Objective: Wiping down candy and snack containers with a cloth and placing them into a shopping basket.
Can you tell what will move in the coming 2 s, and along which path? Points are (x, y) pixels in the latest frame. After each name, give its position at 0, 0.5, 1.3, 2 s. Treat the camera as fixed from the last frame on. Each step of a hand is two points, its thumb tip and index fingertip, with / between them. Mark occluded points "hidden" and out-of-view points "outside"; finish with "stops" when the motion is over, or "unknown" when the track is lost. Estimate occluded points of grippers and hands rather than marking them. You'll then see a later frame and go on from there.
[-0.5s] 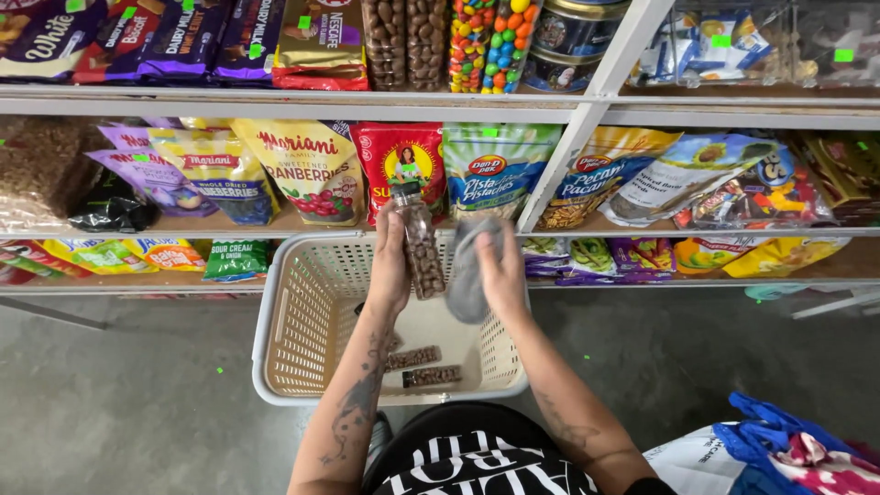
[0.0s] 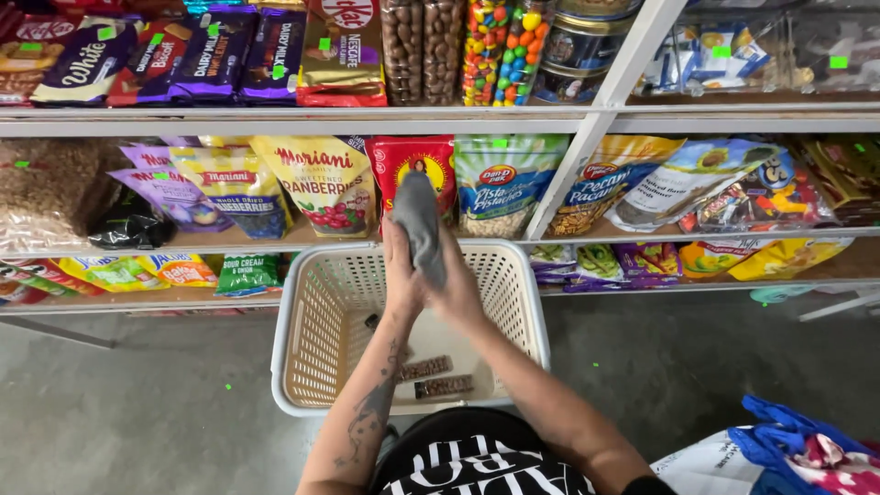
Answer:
clear bottle of chocolate candies: (417, 239) (379, 231) (399, 247) (428, 258)
gray cloth: (419, 227) (410, 252) (404, 233) (448, 284)
left hand: (395, 219)/(391, 207) (338, 204)/(370, 205) (395, 231)/(387, 213) (401, 263)/(423, 267)
right hand: (415, 259)/(432, 214) (405, 284)/(413, 250) (389, 258)/(388, 227) (413, 279)/(428, 237)

